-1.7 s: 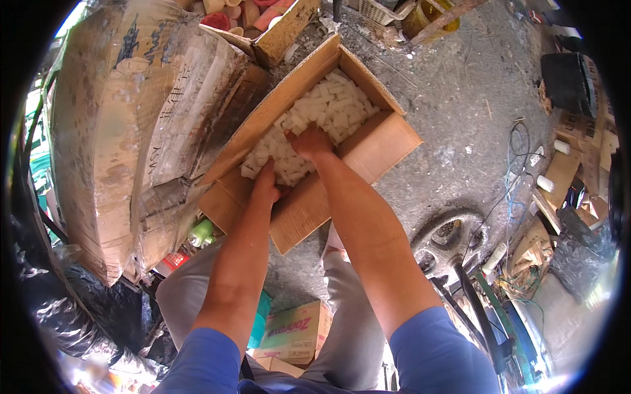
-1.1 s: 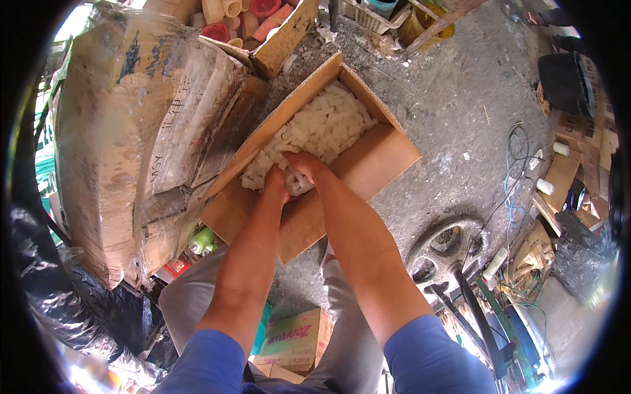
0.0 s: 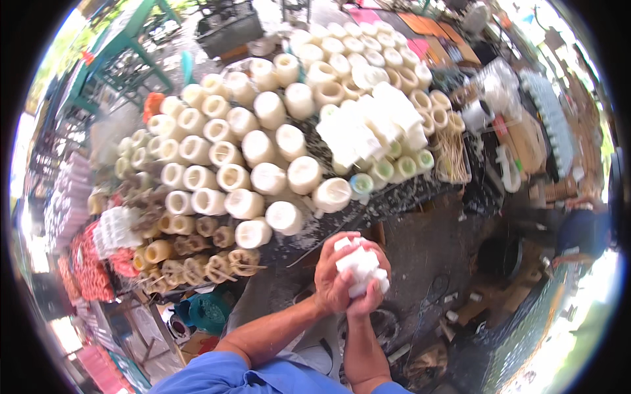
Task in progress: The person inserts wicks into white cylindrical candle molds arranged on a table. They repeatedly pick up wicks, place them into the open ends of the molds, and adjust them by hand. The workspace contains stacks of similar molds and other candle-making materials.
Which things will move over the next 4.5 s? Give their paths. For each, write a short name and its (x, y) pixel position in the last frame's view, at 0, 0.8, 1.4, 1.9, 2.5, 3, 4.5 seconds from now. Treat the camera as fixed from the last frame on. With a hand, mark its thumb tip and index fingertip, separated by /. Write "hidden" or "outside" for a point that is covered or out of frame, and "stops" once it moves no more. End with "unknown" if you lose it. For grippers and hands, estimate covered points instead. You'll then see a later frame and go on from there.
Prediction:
handful of white wax pieces: (361, 268) (291, 162) (294, 157) (305, 147) hidden hidden hidden
small white wax piece: hidden hidden hidden hidden (319, 139) (237, 139) (197, 136)
left hand: (346, 272)/(355, 244) (271, 162)/(282, 153) (282, 152)/(289, 147) (318, 119)/(307, 131) (285, 112)/(290, 111) (173, 145)/(171, 138) (170, 137)/(172, 133)
right hand: (375, 283)/(371, 253) (327, 157)/(300, 149) (316, 147)/(300, 147) (324, 130)/(308, 120) (329, 133)/(321, 133) (234, 142)/(235, 142) (190, 139)/(192, 127)

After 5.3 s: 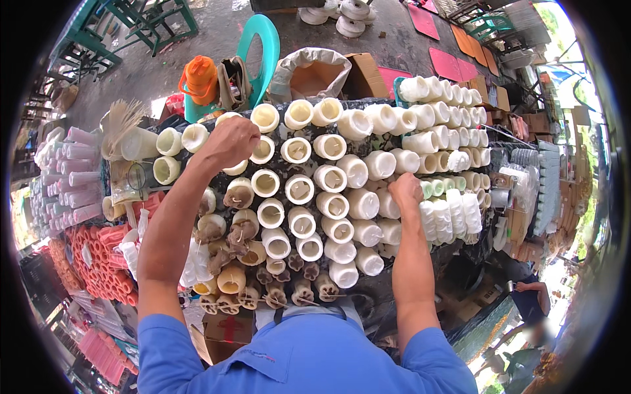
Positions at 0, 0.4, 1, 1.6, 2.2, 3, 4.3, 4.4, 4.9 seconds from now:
small white wax piece: hidden hidden (289, 163) (297, 177) hidden hidden hidden hidden hidden
small white wax piece: hidden hidden hidden hidden hidden (408, 179) (268, 149) (269, 149) hidden
left hand: (255, 142)/(251, 141) (259, 141)/(257, 138) (261, 141)/(258, 139) (260, 140)/(255, 141) (253, 153)/(252, 154) (258, 160)/(256, 162) (262, 159)/(260, 162) (262, 160)/(260, 161) (257, 161)/(254, 162)
right hand: (390, 185)/(402, 183) (396, 182)/(404, 183) (296, 171)/(302, 170) (288, 169)/(293, 161) (390, 186)/(403, 186) (401, 179)/(405, 172) (278, 156)/(269, 148) (279, 156)/(271, 147) (404, 181)/(406, 182)

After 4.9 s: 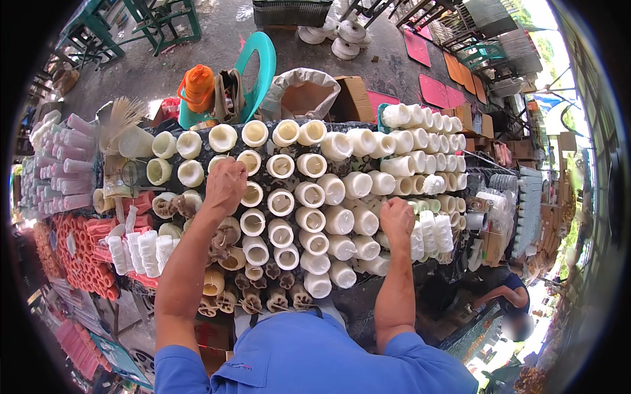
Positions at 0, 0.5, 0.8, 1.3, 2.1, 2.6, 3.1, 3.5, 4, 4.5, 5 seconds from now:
small white wax piece: hidden hidden hidden hidden (269, 199) (259, 199) (255, 195) hidden hidden hidden hidden
left hand: (244, 172)/(241, 173) (233, 193)/(231, 184) (255, 193)/(253, 190) (248, 189)/(249, 189) (242, 198)/(239, 201) (247, 190)/(246, 189) (247, 187)/(246, 184) (242, 198)/(239, 201) (243, 201)/(240, 202) (254, 199)/(250, 194) (251, 197)/(251, 197)
right hand: (379, 201)/(381, 202) (376, 211)/(378, 217) (375, 206)/(378, 209) (372, 200)/(379, 201) (272, 199)/(274, 200) (259, 203)/(262, 193) (249, 202)/(254, 190) (366, 210)/(368, 207) (352, 207)/(357, 204) (363, 204)/(366, 202) (349, 216)/(352, 212)

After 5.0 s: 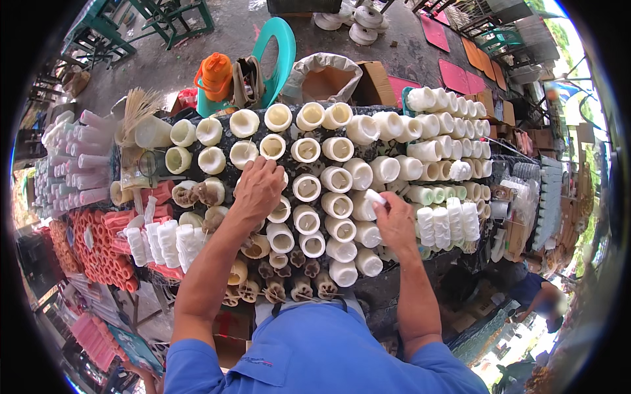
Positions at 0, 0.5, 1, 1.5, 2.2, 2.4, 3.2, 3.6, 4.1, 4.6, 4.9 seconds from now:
small white wax piece: (375, 198) (279, 181) hidden hidden hidden hidden hidden hidden hidden hidden hidden
small white wax piece: hidden hidden hidden hidden (405, 186) (357, 189) hidden hidden hidden hidden hidden
small white wax piece: hidden hidden hidden hidden hidden hidden hidden hidden hidden (399, 183) (325, 212)
left hand: (275, 183)/(276, 182) (266, 183)/(267, 182) (271, 175)/(268, 174) (271, 173)/(268, 173) (271, 176)/(269, 175) (270, 174)/(267, 173) (267, 180)/(264, 178) (263, 208)/(259, 202) (265, 245)/(260, 236) (288, 209)/(286, 208) (275, 209)/(274, 209)
right hand: (377, 202)/(379, 197) (281, 184)/(286, 176) (327, 214)/(332, 206) (396, 190)/(399, 194) (403, 190)/(407, 193) (356, 194)/(360, 191) (370, 201)/(375, 195) (384, 188)/(390, 177) (378, 185)/(385, 186) (397, 186)/(404, 186) (329, 218)/(334, 214)

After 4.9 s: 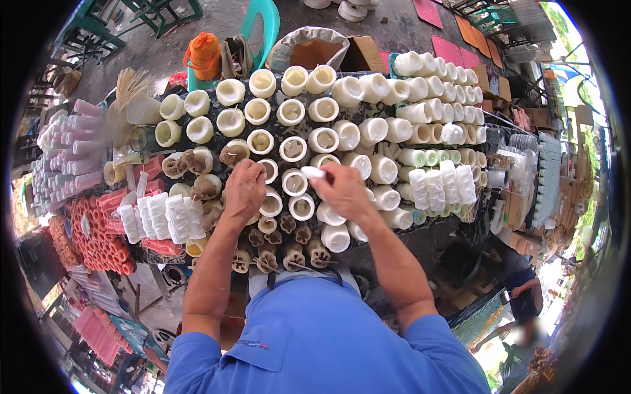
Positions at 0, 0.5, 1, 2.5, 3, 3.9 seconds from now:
small white wax piece: (313, 172) (284, 178) hidden hidden hidden hidden
left hand: (262, 173)/(261, 173) (258, 173)/(258, 172) (259, 169)/(260, 167) (259, 169)/(262, 154) (256, 170)/(261, 156) (263, 164)/(268, 148)
right hand: (316, 178)/(322, 175) (283, 183)/(288, 175) (389, 155)/(389, 158) (385, 152)/(388, 154) (375, 147)/(385, 145) (268, 184)/(276, 182)

